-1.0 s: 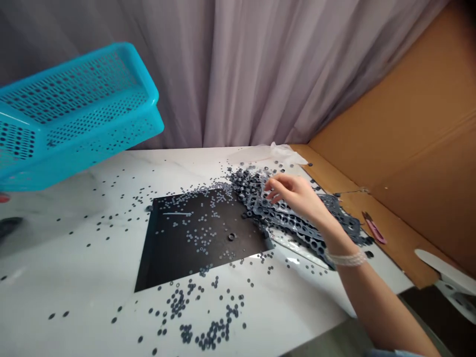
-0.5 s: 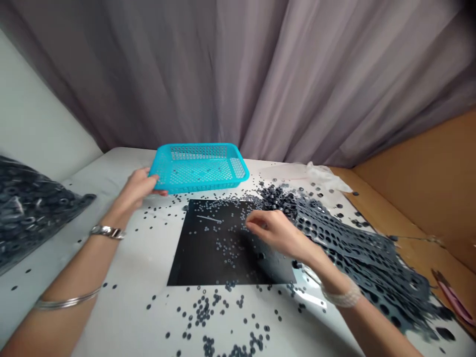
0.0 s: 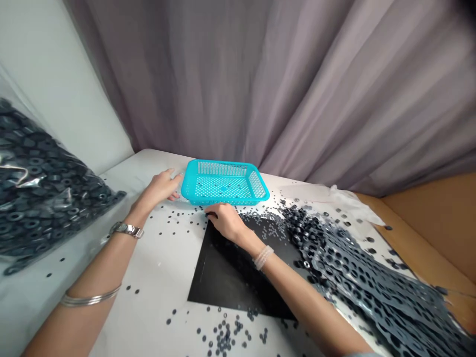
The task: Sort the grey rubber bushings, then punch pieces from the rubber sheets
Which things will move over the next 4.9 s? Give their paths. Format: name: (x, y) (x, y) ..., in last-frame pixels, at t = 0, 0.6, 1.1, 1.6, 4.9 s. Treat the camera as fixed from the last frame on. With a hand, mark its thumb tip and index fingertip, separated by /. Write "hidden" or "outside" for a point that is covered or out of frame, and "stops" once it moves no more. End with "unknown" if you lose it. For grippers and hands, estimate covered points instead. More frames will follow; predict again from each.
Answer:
small dark rubber bushing: (210, 215) (226, 196) (306, 198) hidden hidden
left hand: (185, 177)/(178, 169) (220, 187)/(228, 182) unknown
right hand: (207, 213)/(203, 212) (229, 193)/(227, 194) (309, 198)/(304, 197) (361, 249)/(349, 243) unknown

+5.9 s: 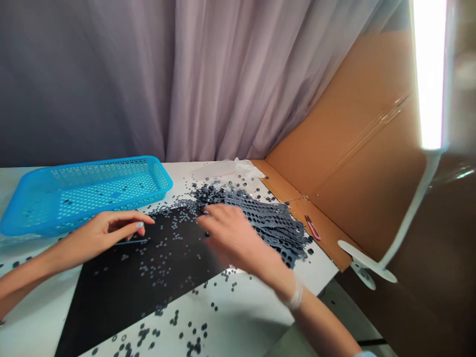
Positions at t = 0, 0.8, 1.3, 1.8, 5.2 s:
stack of perforated grey rubber sheets: (268, 224) (268, 211) (267, 212) (272, 211) (231, 219)
slim white punching tool: (258, 261) (258, 261) (258, 261) (258, 261) (236, 213)
left hand: (145, 223)/(156, 220) (143, 224)/(151, 215) (148, 222)/(155, 216) (244, 192)/(246, 194) unknown
right hand: (220, 239)/(214, 223) (273, 201)/(266, 193) (269, 197)/(268, 198) (272, 197)/(271, 196) (227, 199)/(226, 190)

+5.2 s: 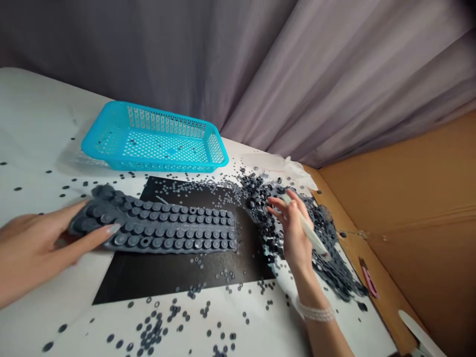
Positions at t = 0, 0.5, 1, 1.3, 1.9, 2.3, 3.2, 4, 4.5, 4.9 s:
grey rubber sheet with rows of bushings: hidden (165, 227) (163, 245) (159, 243) (159, 241) (159, 241) (157, 235) stops
slim white punching tool: (306, 227) (293, 231) (286, 272) (280, 307) (275, 306) (275, 301) (292, 290) (279, 307) (273, 284) (282, 294)
right hand: (291, 203)/(286, 191) (276, 207)/(270, 194) (260, 242)/(252, 223) (255, 268)/(248, 249) (250, 267)/(243, 250) (250, 261)/(240, 249) (268, 252)/(261, 230) (247, 261)/(240, 248) (259, 245)/(252, 233) (253, 254)/(245, 243)

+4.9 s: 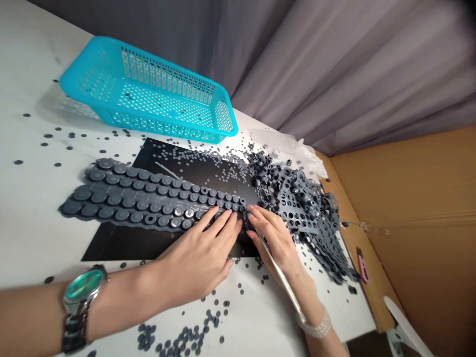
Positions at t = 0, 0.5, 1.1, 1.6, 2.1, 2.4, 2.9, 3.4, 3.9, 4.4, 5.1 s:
slim white punching tool: (279, 271) (269, 270) (306, 245) (274, 251) (276, 250) (268, 250) (291, 231) (277, 254) (273, 251) (260, 260) (298, 240)
right hand: (253, 231)/(247, 219) (248, 230)/(241, 217) (275, 210)/(271, 200) (245, 221)/(239, 211) (245, 219)/(240, 210) (244, 216)/(238, 207) (272, 202)/(269, 195) (245, 223)/(238, 217) (244, 222)/(238, 215) (243, 222)/(236, 211) (264, 206)/(259, 200)

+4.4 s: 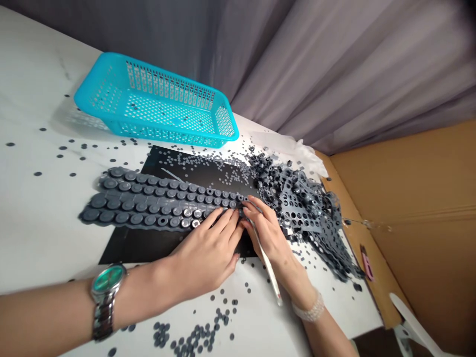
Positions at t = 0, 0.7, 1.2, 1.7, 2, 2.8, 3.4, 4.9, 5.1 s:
slim white punching tool: (266, 260) (301, 239) (271, 239) (265, 237) (263, 240) (278, 251) (262, 257) (282, 265) (284, 270)
left hand: (242, 254)/(243, 224) (241, 254)/(246, 219) (241, 255)/(242, 222) (241, 256)/(242, 222) (242, 254)/(243, 221) (240, 254)/(241, 224) (241, 252)/(240, 224) (238, 243)/(246, 219) (239, 244)/(246, 219)
right hand: (248, 223)/(240, 212) (267, 206)/(262, 201) (243, 211)/(236, 205) (241, 209)/(235, 203) (244, 208)/(235, 200) (246, 221)/(239, 213) (243, 220)/(234, 208) (254, 227)/(248, 217) (253, 230)/(247, 219)

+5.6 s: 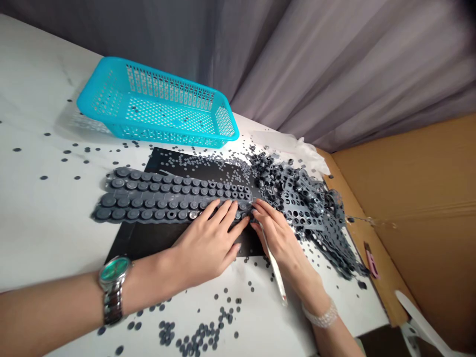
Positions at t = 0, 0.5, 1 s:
slim white punching tool: (272, 261) (307, 269) (286, 273)
right hand: (255, 224)/(249, 213) (276, 225)/(271, 215) (259, 235)/(253, 225)

